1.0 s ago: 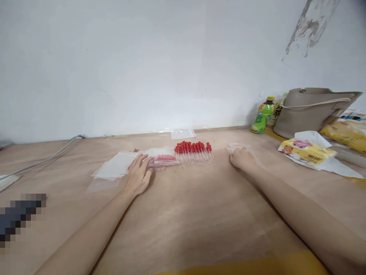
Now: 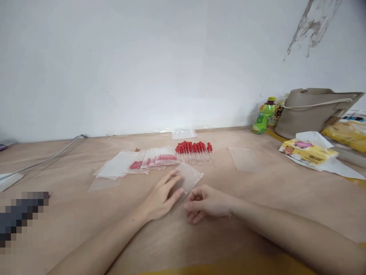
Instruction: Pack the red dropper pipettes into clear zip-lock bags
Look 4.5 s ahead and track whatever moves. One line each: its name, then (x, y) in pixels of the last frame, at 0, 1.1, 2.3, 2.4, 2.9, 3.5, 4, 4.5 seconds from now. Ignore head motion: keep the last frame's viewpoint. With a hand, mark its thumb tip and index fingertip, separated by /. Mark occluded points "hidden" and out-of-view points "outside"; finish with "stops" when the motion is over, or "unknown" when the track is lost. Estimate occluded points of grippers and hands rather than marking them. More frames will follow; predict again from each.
clear zip-lock bag: (187, 180) (183, 188) stops
red-bulb dropper pipette: hidden hidden (223, 160) (218, 167) (217, 167) (202, 184) (197, 188) (200, 183)
red-bulb dropper pipette: hidden hidden (210, 176) (212, 181) (222, 196) (224, 199) stops
left hand: (180, 192)/(185, 177) (184, 196)/(191, 186) (184, 196)/(192, 186) (184, 196)/(192, 185) (184, 196)/(191, 185) (186, 197)/(192, 181) (191, 197)/(195, 180) (186, 195)/(190, 177)

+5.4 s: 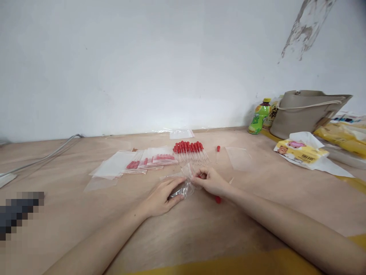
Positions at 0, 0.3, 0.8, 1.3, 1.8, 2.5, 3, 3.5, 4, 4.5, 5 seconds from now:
clear zip-lock bag: (180, 184) (184, 181) (185, 182) (186, 182) stops
red-bulb dropper pipette: (197, 177) (197, 181) (192, 185) (191, 185) (192, 191) stops
red-bulb dropper pipette: (219, 199) (219, 199) (219, 199) (220, 197) (219, 153) (204, 177) (192, 184) (190, 187) stops
red-bulb dropper pipette: (218, 150) (218, 150) (218, 150) (218, 150) (218, 150) (218, 150) (218, 150) (218, 151) (219, 149) (216, 160) (202, 177)
left hand: (182, 196)/(188, 179) (181, 193)/(185, 176) (182, 192)/(184, 177) (180, 194)/(186, 183) (180, 196)/(187, 187) (181, 196)/(183, 172) (182, 197)/(184, 173) (182, 196)/(181, 186) (181, 196)/(179, 190) (182, 197)/(184, 177) (182, 197)/(184, 177)
right hand: (191, 180)/(194, 182) (195, 173)/(201, 176) (196, 173)/(200, 174) (226, 207)/(220, 194) (218, 149)/(219, 145) (205, 177)/(203, 176) (198, 183)/(199, 184) (216, 154)/(218, 150) (217, 151)/(219, 144) (212, 160)/(217, 155) (204, 179)/(202, 177)

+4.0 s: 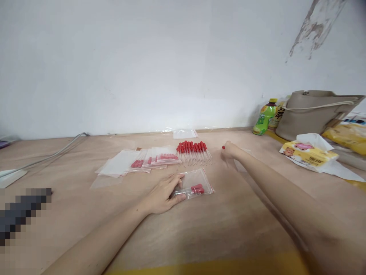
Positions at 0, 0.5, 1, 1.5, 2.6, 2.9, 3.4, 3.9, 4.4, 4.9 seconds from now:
red-bulb dropper pipette: (224, 150) (221, 160) (206, 177) (194, 181) stops
red-bulb dropper pipette: hidden hidden hidden hidden (217, 150) (219, 156) (208, 169) (197, 177) (192, 179) (193, 180)
red-bulb dropper pipette: hidden hidden hidden hidden (207, 150) (207, 150) (207, 150) (207, 150) (207, 150) (215, 147)
left hand: (185, 196)/(183, 190) (186, 196)/(188, 177) stops
right hand: (221, 152)/(223, 144) (216, 160)/(221, 155) (208, 179)/(206, 177) (204, 176)/(203, 178) (215, 153)/(215, 146) (216, 159)/(221, 149) (210, 168)/(212, 165) (202, 175)/(203, 176) (212, 154)/(214, 153) (217, 150)/(217, 147)

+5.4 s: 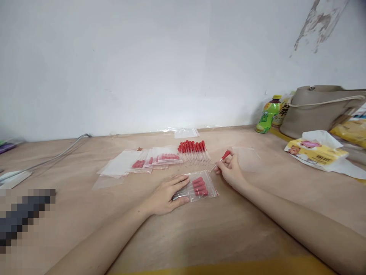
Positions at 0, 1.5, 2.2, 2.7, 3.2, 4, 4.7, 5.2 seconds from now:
clear zip-lock bag: (195, 186) (193, 185) (196, 164) (142, 159) (146, 159) (142, 159) stops
clear zip-lock bag: (249, 159) (249, 159) (249, 159) (249, 159) (247, 159) (181, 195) (188, 188) (190, 187)
red-bulb dropper pipette: (199, 194) (199, 191) (202, 169) hidden hidden hidden hidden hidden
red-bulb dropper pipette: (197, 189) (197, 188) (202, 166) hidden hidden hidden hidden hidden
red-bulb dropper pipette: (196, 186) (195, 183) (201, 160) hidden hidden hidden hidden hidden
red-bulb dropper pipette: (195, 181) (194, 179) (201, 157) hidden hidden hidden hidden hidden
red-bulb dropper pipette: (224, 157) (194, 175) (200, 155) hidden hidden hidden hidden hidden
red-bulb dropper pipette: hidden hidden hidden hidden hidden hidden (205, 144) (217, 154)
left hand: (188, 200)/(191, 179) (188, 198)/(190, 175) (171, 173)/(171, 161) (118, 160)/(126, 154) (140, 159)/(143, 157) (176, 184)/(179, 176) (185, 199)/(190, 184) (188, 199)/(190, 185)
right hand: (216, 160)/(225, 151) (200, 170)/(203, 173) (210, 154)/(205, 156) (150, 156)/(149, 158) (227, 158)/(229, 155) (175, 176)/(176, 172) (204, 147)/(206, 148) (213, 155)/(219, 150)

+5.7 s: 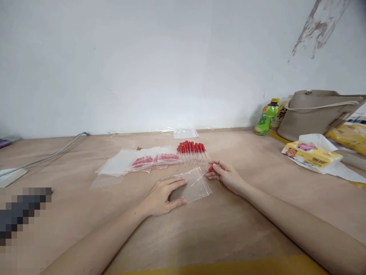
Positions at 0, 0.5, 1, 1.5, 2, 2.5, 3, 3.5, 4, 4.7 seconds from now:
red-bulb dropper pipette: (209, 170) (206, 183) (202, 181) (198, 186) (193, 191) (198, 193) stops
red-bulb dropper pipette: hidden hidden hidden hidden hidden hidden hidden (206, 150) (213, 154) (227, 163)
left hand: (186, 201)/(189, 182) (186, 201)/(190, 182) (187, 201)/(192, 182) (187, 201)/(192, 182) (187, 202)/(192, 182) (187, 202)/(181, 193) (185, 197)/(190, 186) (184, 197)/(190, 186) unknown
right hand: (212, 165)/(211, 163) (210, 185)/(205, 183) (207, 185)/(205, 179) (203, 186)/(202, 186) (202, 181)/(205, 188) (203, 177)/(206, 176) (208, 153)/(211, 154) (208, 153)/(209, 151) unknown

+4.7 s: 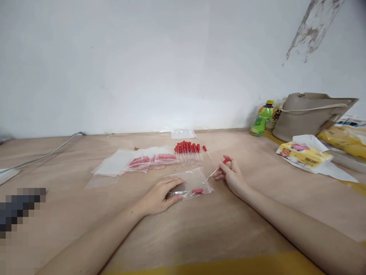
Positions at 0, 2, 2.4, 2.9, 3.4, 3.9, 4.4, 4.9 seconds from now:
red-bulb dropper pipette: (224, 163) (194, 189) stops
red-bulb dropper pipette: (205, 150) (221, 147) (222, 163) (205, 176) (203, 180) (193, 184) stops
red-bulb dropper pipette: hidden hidden hidden hidden hidden hidden (198, 147) (216, 142)
right hand: (219, 162)/(222, 158) (217, 149)/(219, 145) (217, 164)/(221, 157) (207, 179)/(201, 176) (207, 181)/(201, 179) (205, 175)/(201, 174) (198, 148)/(201, 152) (214, 141)/(213, 145)

